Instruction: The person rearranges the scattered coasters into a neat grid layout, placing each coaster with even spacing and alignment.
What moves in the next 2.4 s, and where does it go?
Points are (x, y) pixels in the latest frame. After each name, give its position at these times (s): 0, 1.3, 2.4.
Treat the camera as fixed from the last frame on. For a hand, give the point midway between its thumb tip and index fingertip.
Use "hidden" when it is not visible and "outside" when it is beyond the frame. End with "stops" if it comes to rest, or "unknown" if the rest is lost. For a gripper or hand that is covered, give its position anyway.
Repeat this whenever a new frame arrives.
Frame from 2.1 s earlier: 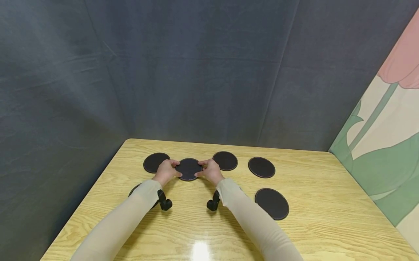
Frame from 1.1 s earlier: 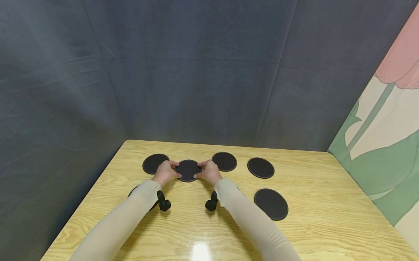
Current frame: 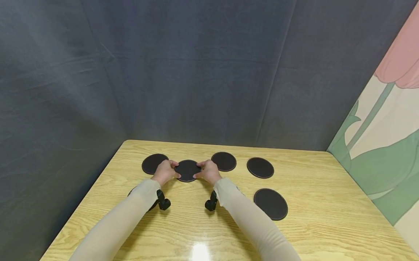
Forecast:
left hand: (184, 171) (184, 167) (210, 149)
right hand: (199, 171) (203, 163) (227, 149)

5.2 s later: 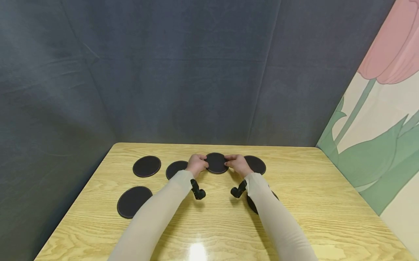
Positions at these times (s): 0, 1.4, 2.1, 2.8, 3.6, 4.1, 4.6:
round black coaster: (216, 163) (211, 163) (208, 167) (208, 170) stops
left hand: (213, 161) (206, 161) (203, 167) (203, 169) stops
right hand: (229, 160) (225, 160) (222, 165) (221, 167) stops

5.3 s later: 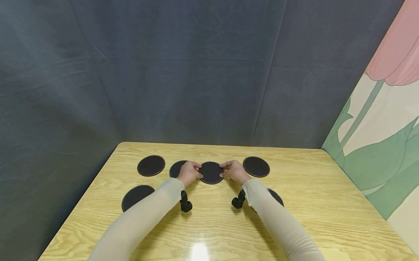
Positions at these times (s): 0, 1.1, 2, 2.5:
left hand: (207, 172) (207, 171) (221, 157) (236, 153)
right hand: (224, 171) (225, 170) (246, 157) (267, 155)

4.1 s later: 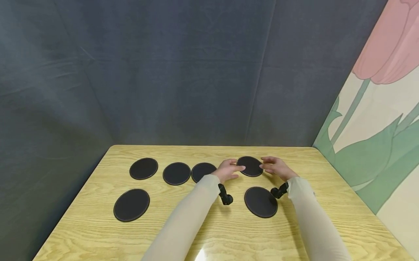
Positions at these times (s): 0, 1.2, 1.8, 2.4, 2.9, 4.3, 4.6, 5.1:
round black coaster: (249, 166) (248, 166) (243, 166) (237, 163) (233, 164) (235, 169) stops
left hand: (246, 163) (244, 162) (239, 160) (231, 162) (227, 162) (228, 168) stops
right hand: (266, 162) (262, 163) (257, 163) (251, 161) (249, 160) (249, 166) stops

